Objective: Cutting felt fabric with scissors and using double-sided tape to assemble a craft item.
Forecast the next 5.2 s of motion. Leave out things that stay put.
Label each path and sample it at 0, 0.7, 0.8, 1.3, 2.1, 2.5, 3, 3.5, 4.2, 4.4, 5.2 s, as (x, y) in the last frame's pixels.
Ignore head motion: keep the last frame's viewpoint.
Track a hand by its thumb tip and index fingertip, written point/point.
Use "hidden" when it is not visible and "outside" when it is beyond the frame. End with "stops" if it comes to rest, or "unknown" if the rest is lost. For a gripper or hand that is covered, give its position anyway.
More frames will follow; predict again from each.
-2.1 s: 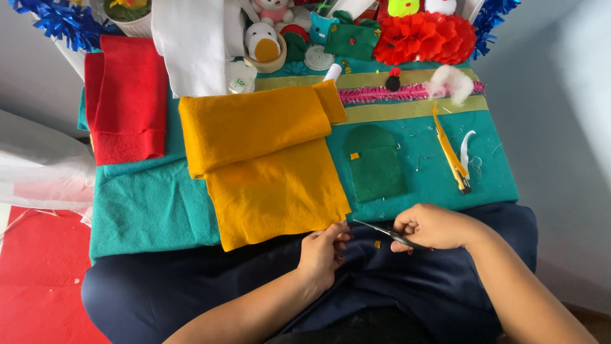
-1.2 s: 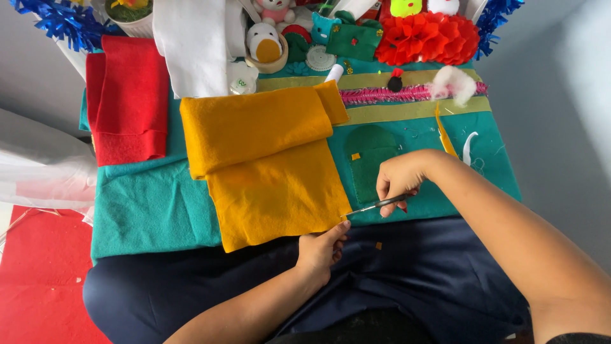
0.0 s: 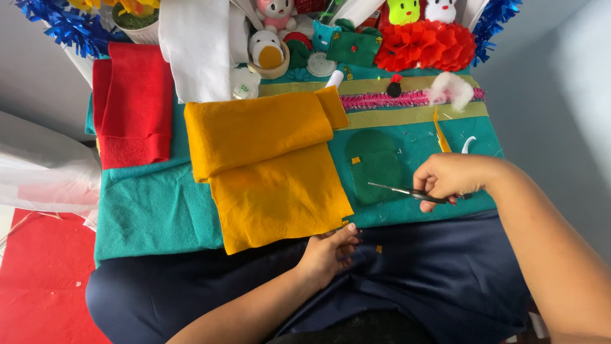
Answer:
black-handled scissors: (412, 193) (442, 147) stops
small yellow felt square: (379, 248) (379, 248) (379, 248) (378, 249) (376, 249) hidden hidden hidden (477, 167) (477, 171) (477, 188)
small yellow felt square: (347, 224) (356, 242) (358, 245) (350, 224) (355, 223) (357, 229) (360, 237) (358, 242) (357, 248) (364, 246) (349, 219)
left hand: (353, 226)/(356, 232) (352, 228)/(354, 233) (355, 229)/(358, 238) (347, 220)/(354, 227) (351, 227)/(352, 227) (354, 233)/(357, 230) (358, 236)/(358, 236) (354, 253)/(356, 251) (355, 249)/(357, 249) (361, 247)/(361, 248) (349, 222)/(349, 225)
right hand: (425, 209)/(424, 205) (444, 152)/(452, 151) (421, 162)/(423, 159) (353, 234)/(358, 232) (378, 247)/(379, 246) (370, 256)/(376, 250) (359, 259)/(355, 250) (390, 247)/(384, 243) (480, 167)/(482, 168) (480, 173)/(496, 158) (354, 218)/(354, 218)

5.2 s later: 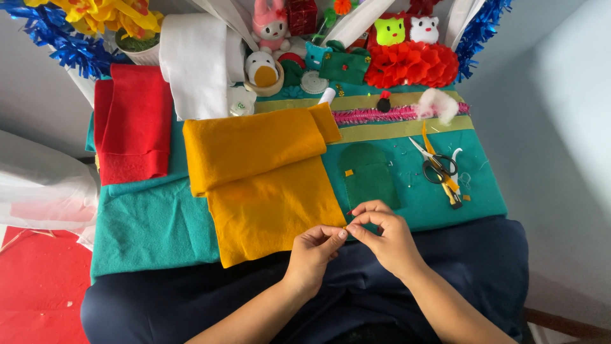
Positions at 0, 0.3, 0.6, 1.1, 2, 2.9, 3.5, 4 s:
black-handled scissors: (433, 162) (433, 162) (433, 162) (433, 162) (433, 162) (375, 222) (354, 246) (353, 247)
small yellow felt square: (346, 229) (367, 178) (365, 168) (363, 169) (350, 224) (338, 211) (342, 216) (340, 216)
left hand: (345, 232)/(345, 235) (344, 231)/(348, 242) (370, 280)/(370, 288) (363, 274)/(365, 280) (352, 225)/(352, 223) (334, 211)/(332, 213) (338, 218)/(338, 217) (335, 216)/(333, 217)
right hand: (350, 228)/(350, 229) (374, 175)/(371, 177) (369, 166)/(371, 168) (367, 169)/(369, 174) (349, 217)/(356, 219) (368, 241)/(375, 233) (343, 258)/(357, 259) (340, 259)/(354, 259)

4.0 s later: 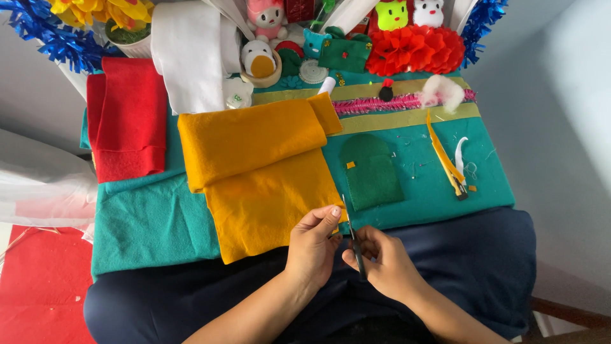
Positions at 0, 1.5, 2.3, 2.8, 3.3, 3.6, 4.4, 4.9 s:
black-handled scissors: (355, 242) (355, 243) (355, 243) (356, 240) (426, 173) (445, 160) stops
small yellow felt square: (342, 210) (345, 212) (345, 210) (346, 210) (344, 216) (349, 214) (347, 211) (371, 159)
left hand: (336, 210)/(334, 211) (341, 214)/(341, 218) (340, 214)/(340, 217) (341, 214)/(342, 216) (339, 213)/(339, 217) (345, 215)/(348, 215) (346, 214)/(347, 213) (334, 209)/(340, 216)
right hand: (342, 253)/(357, 254) (342, 254)/(344, 249) (344, 254)/(353, 253) (345, 252)/(358, 254) (424, 187)/(435, 177) (427, 182)/(428, 179) (353, 210)/(352, 209) (375, 158)/(374, 158)

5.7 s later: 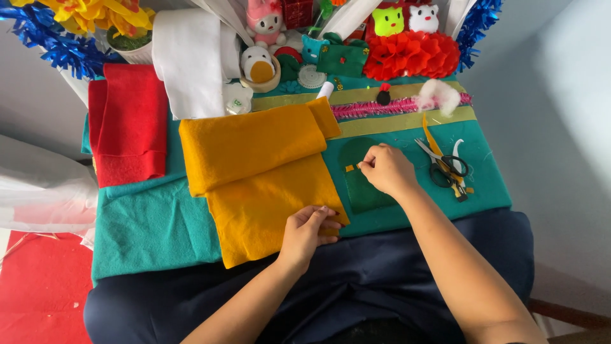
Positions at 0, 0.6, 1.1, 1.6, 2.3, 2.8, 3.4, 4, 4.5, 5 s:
black-handled scissors: (441, 164) (440, 163) (439, 162) (477, 146) (362, 224) (347, 231) (376, 253) (352, 260) stops
left hand: (326, 209)/(336, 215) (327, 209)/(332, 221) (338, 234)/(327, 187) (335, 241)/(332, 193) (334, 247)/(338, 197) (333, 245)/(335, 196) (334, 232)/(332, 197) (71, 235)/(59, 263) unknown
right hand: (365, 166)/(365, 167) (421, 126)/(425, 151) (439, 177)/(450, 167) (481, 162)/(494, 151) (363, 234)/(361, 215) (353, 225)/(354, 219) (365, 259)/(388, 270) (341, 261)/(351, 278) (341, 269)/(356, 280) (341, 267)/(356, 280)

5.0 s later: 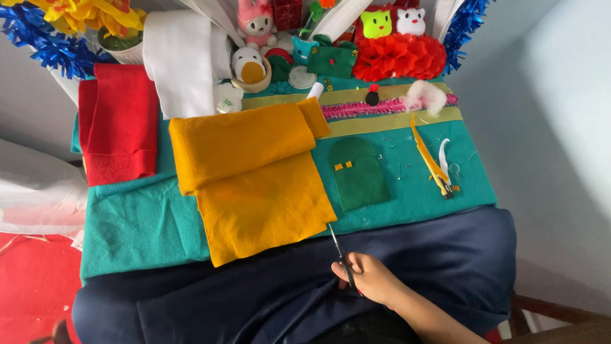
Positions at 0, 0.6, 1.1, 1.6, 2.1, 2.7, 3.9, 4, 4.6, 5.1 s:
black-handled scissors: (344, 262) (345, 257) (340, 251) (339, 251) (339, 251) (339, 252) (370, 210) stops
left hand: (24, 288)/(17, 290) (277, 251)/(266, 238) (315, 244)/(326, 234) (315, 247)/(329, 236) (314, 248)/(328, 236) (314, 248)/(328, 236) (318, 243)/(335, 226) stops
right hand: (332, 265)/(347, 278) (334, 257)/(337, 274) (327, 246)/(334, 266) (327, 247)/(336, 265) (327, 246)/(338, 266) (326, 248)/(337, 268) (371, 222)/(387, 219) (370, 221)/(386, 219) (369, 220)/(380, 221) (369, 220)/(380, 222)

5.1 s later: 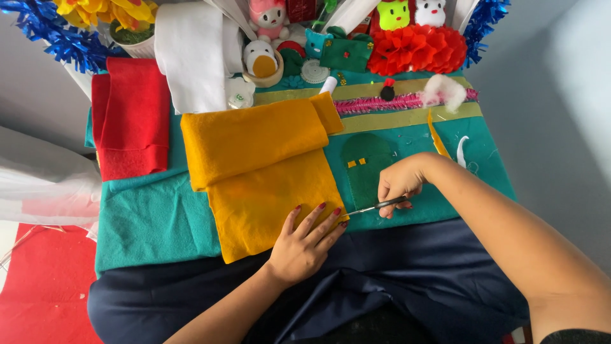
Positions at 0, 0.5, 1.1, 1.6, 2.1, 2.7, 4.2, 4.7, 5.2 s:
black-handled scissors: (380, 204) (381, 206) (459, 125) (454, 142) stops
small yellow felt square: (345, 218) (345, 218) (345, 218) (345, 218) (347, 217) (369, 162) stops
right hand: (381, 217)/(391, 219) (383, 219)/(393, 217) (451, 133)/(459, 126) (393, 170)/(402, 172) (352, 212)/(357, 219) (372, 163)/(371, 160) (372, 157)/(378, 163) (394, 144)/(394, 132) (492, 161)/(516, 144)

